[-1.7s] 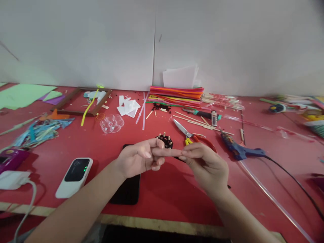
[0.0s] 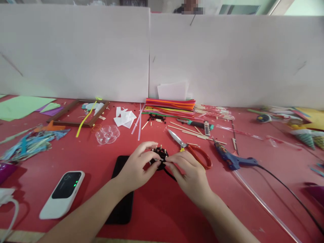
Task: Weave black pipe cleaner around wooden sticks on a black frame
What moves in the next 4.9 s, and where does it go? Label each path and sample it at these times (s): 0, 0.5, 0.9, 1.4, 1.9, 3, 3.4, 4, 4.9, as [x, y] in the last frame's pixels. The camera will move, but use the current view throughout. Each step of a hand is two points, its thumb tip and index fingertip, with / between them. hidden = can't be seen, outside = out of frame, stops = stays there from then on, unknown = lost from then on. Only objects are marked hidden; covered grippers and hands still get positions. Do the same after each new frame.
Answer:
black round frame with wooden sticks: [159, 157] [158, 159] [158, 159] [158, 159] [158, 159] [157, 154] [156, 154] [153, 157] [153, 159]
black pipe cleaner: [171, 175] [167, 202] [167, 202] [167, 202] [173, 210] [188, 209] [188, 208] [186, 213] [188, 214]
left hand: [158, 162]/[161, 160] [147, 154]/[152, 148] [147, 147]/[147, 144] [143, 141]/[144, 139] [161, 171]/[154, 141] [156, 164]/[151, 142] [159, 166]/[154, 142] [159, 170]/[156, 145] [159, 170]/[152, 150]
right hand: [170, 161]/[166, 162] [175, 162]/[173, 163] [178, 161]/[178, 165] [190, 153]/[184, 161] [170, 165]/[168, 166] [163, 165]/[170, 167] [163, 166]/[169, 165] [159, 173]/[165, 171] [163, 172]/[168, 168]

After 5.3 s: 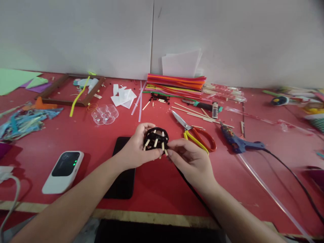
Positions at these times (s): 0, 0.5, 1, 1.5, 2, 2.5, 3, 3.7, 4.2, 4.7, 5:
black round frame with wooden sticks: [156, 140] [158, 140] [158, 142] [156, 139] [157, 144] [158, 147] [159, 149] [159, 148] [159, 147] [160, 152] [158, 152]
black pipe cleaner: [194, 191] [195, 190] [196, 197] [217, 178] [210, 129] [206, 119] [236, 165] [237, 174] [237, 142] [198, 89] [162, 102]
left hand: [163, 153]/[155, 130] [164, 154]/[161, 129] [165, 152]/[161, 130] [163, 147]/[157, 128] [165, 149]/[160, 134] [166, 156]/[163, 138] [168, 153]/[165, 139] [171, 162]/[166, 138] [170, 164]/[165, 137] [171, 172]/[168, 141] [172, 172]/[167, 142]
right hand: [168, 152]/[168, 147] [168, 153]/[170, 145] [169, 154]/[168, 149] [168, 152]/[168, 142] [170, 149]/[169, 148] [170, 150]/[173, 150] [174, 154]/[172, 156] [176, 158]/[172, 161] [174, 152]/[174, 153] [170, 153]/[169, 154] [168, 153]/[168, 151]

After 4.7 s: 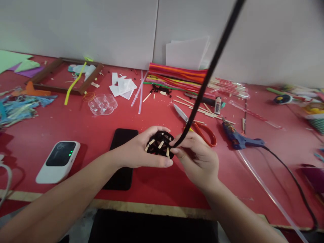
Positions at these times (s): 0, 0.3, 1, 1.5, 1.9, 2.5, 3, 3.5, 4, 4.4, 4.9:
black round frame with wooden sticks: [161, 144] [160, 145] [159, 141] [158, 143] [166, 136] [167, 130] [165, 132] [164, 133] stops
black pipe cleaner: [208, 78] [165, 92] [150, 88] [156, 105] [186, 112] [187, 119] [182, 119] [195, 123] [210, 131] [208, 133] [187, 148]
left hand: [172, 165]/[169, 134] [173, 165]/[168, 135] [175, 155]/[168, 131] [173, 158]/[169, 135] [162, 154]/[161, 115] [164, 143]/[167, 137] [164, 140]/[166, 139] [162, 140]/[164, 137] stops
right hand: [171, 146]/[171, 148] [169, 146]/[169, 144] [173, 143]/[168, 143] [168, 149]/[164, 141] [177, 136]/[175, 138] [179, 133]/[179, 134] [176, 134]/[175, 136] [178, 136]/[178, 137] [174, 139]/[169, 139] [176, 139]/[170, 137] [175, 145]/[170, 146]

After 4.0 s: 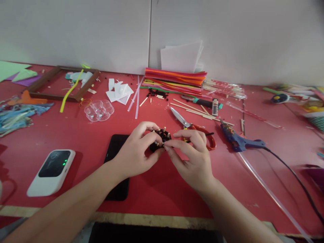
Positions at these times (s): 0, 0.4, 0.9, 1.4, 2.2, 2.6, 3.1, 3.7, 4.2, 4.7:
black round frame with wooden sticks: [160, 139] [160, 139] [160, 140] [159, 140] [156, 144] [156, 144] [154, 143] [157, 144] stops
black pipe cleaner: [207, 134] [204, 136] [184, 153] [190, 154] [182, 154] [213, 164] [181, 172] [182, 171] [183, 171] [183, 173]
right hand: [171, 144]/[166, 144] [173, 144]/[166, 142] [172, 150]/[167, 152] [171, 150]/[164, 149] [169, 148]/[165, 150] [164, 148]/[165, 151] [163, 146]/[165, 150] [166, 144]/[167, 147] [168, 145]/[172, 150] [167, 146]/[172, 150]

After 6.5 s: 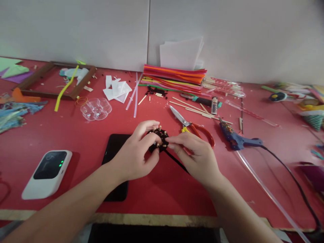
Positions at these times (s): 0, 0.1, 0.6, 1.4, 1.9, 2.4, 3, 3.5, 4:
black pipe cleaner: [178, 163] [177, 162] [185, 175] [185, 177] [184, 178] [185, 176] [186, 171] [197, 186] [201, 193]
left hand: [155, 148]/[160, 146] [157, 148]/[160, 148] [162, 153]/[163, 149] [155, 146]/[159, 144] [157, 145]/[159, 145] [155, 148]/[159, 147] [158, 151]/[156, 125] [161, 148]/[163, 130] unknown
right hand: [170, 144]/[164, 141] [170, 144]/[163, 141] [169, 148]/[166, 147] [167, 144]/[166, 149] [167, 145]/[165, 149] [167, 145]/[165, 149] [175, 137]/[173, 134] [174, 149]/[179, 147] [169, 147]/[171, 144]

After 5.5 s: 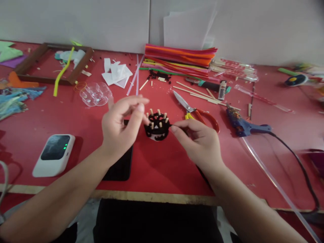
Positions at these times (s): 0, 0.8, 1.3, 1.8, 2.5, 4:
black round frame with wooden sticks: [157, 126] [161, 128] [161, 127] [160, 123] [160, 122] [161, 120]
black pipe cleaner: [200, 171] [187, 141] [186, 144] [184, 141] [182, 142] [168, 130]
left hand: [144, 107]/[148, 102] [163, 132]/[163, 127] [163, 133]/[164, 128] [157, 132]/[163, 125] [157, 131]/[161, 127] [158, 125]/[160, 128]
right hand: [173, 127]/[171, 129] [172, 133]/[170, 134] [171, 135]/[168, 134] [170, 133]/[166, 132] [168, 134]/[162, 131] [170, 128]/[164, 127]

